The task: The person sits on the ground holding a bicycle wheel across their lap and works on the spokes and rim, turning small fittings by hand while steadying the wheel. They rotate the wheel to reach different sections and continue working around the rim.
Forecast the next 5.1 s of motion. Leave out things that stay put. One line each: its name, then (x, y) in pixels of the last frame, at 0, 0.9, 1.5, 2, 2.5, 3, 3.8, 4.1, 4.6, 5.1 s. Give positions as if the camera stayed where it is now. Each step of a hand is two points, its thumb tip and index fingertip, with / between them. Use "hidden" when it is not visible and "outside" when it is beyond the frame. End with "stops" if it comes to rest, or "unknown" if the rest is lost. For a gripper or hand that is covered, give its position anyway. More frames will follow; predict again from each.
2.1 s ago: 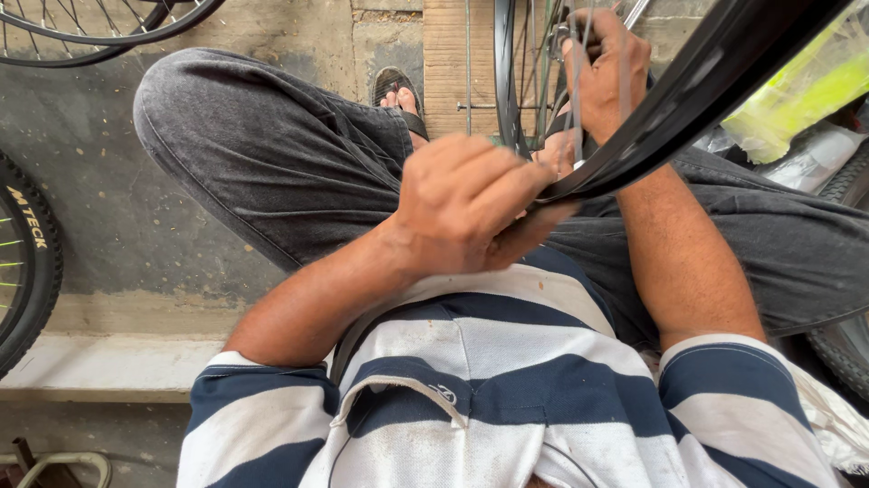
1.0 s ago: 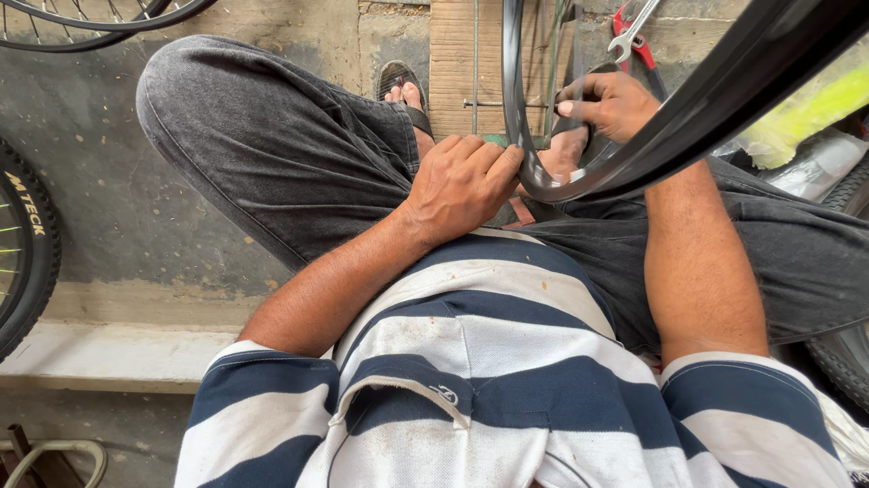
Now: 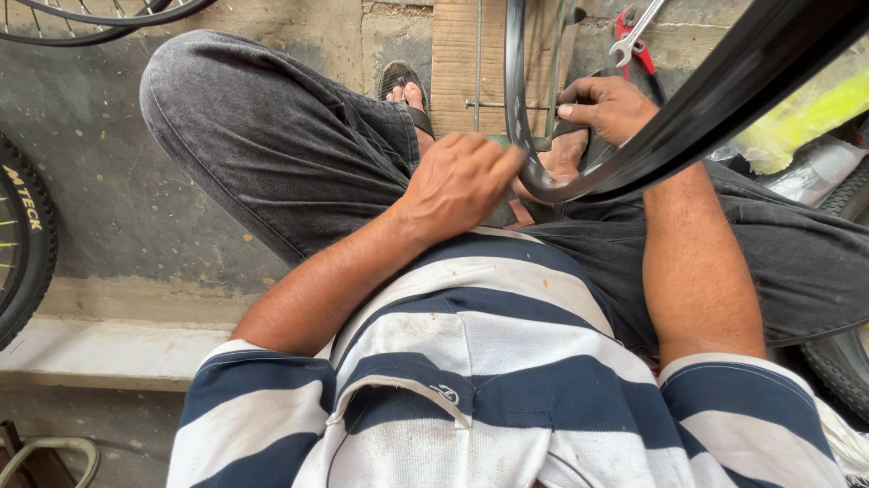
black spoked bicycle wheel: (648, 84) (651, 74) (660, 55) (662, 56) (659, 60) (663, 55) (648, 86) (653, 90) stops
round metal spoke wrench: hidden hidden (544, 105) (542, 100) (536, 121) (532, 105) hidden hidden hidden hidden
left hand: (515, 180)/(517, 158) (520, 126)/(517, 89) (566, 69)/(549, 0) (568, 69)/(551, 4) (563, 74)/(555, 16) (560, 73)/(545, 9) (544, 87)/(540, 30) (542, 89)/(538, 28) (544, 87)/(542, 28) (542, 45)/outside
right hand: (563, 113)/(562, 105) (576, 100)/(573, 93) (551, 107)/(547, 89) (537, 105)/(534, 83) (551, 131)/(532, 90) (526, 126)/(521, 92) (522, 99)/(541, 79) (527, 101)/(529, 80) (514, 93)/(523, 77) (537, 84)/(546, 60)

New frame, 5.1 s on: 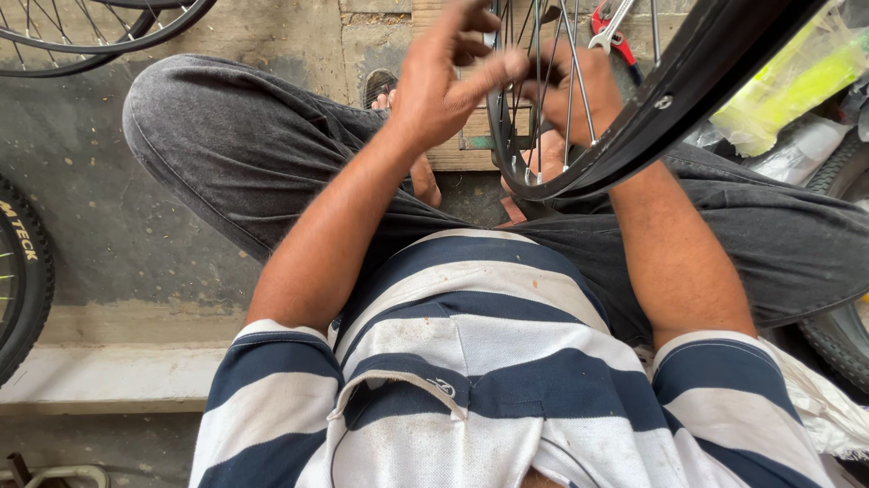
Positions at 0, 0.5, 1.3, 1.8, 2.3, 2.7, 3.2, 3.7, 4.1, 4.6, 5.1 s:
black spoked bicycle wheel: (631, 81) (629, 79) (632, 73) (628, 49) (637, 50) (636, 52) (634, 57) (642, 55) (640, 53) (621, 74) (624, 75)
round metal spoke wrench: hidden (552, 44) (533, 82) (528, 105) (523, 101) (519, 103) (521, 137) (515, 107) (510, 112) (543, 45) (553, 46)
left hand: (517, 49)/outside (527, 192)/(527, 165) (505, 180)/(506, 147) (534, 52)/outside (541, 52)/outside (542, 51)/outside (539, 61)/outside (530, 64)/(502, 21) (521, 59)/outside (579, 200)/(555, 156) (498, 178)/(499, 156)
right hand: (517, 85)/(524, 62) (556, 43)/(556, 29) (542, 78)/(530, 55) (529, 99)/(523, 79) (538, 107)/(531, 85) (516, 103)/(521, 87) (531, 139)/(518, 113) (496, 127)/(511, 100) (514, 121)/(499, 88) (544, 56)/(547, 24) (556, 54)/(558, 29)

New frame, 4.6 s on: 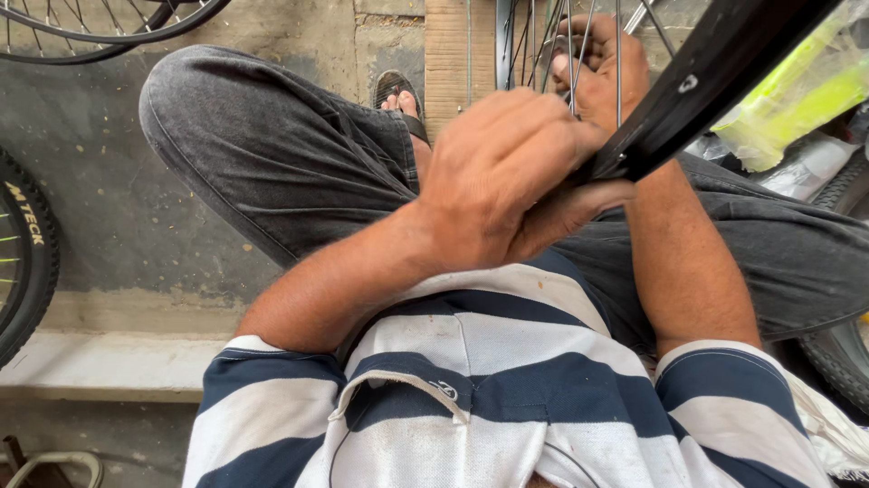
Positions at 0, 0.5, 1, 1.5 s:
round metal spoke wrench: (557, 52) (567, 52) (567, 55) (556, 72)
left hand: (590, 202)/(569, 158) (507, 180)/(509, 158) (505, 181)/(509, 154) (513, 196)/(516, 162)
right hand: (558, 62)/(562, 31) (569, 60)/(573, 36) (567, 59)/(573, 34) (555, 76)/(554, 48)

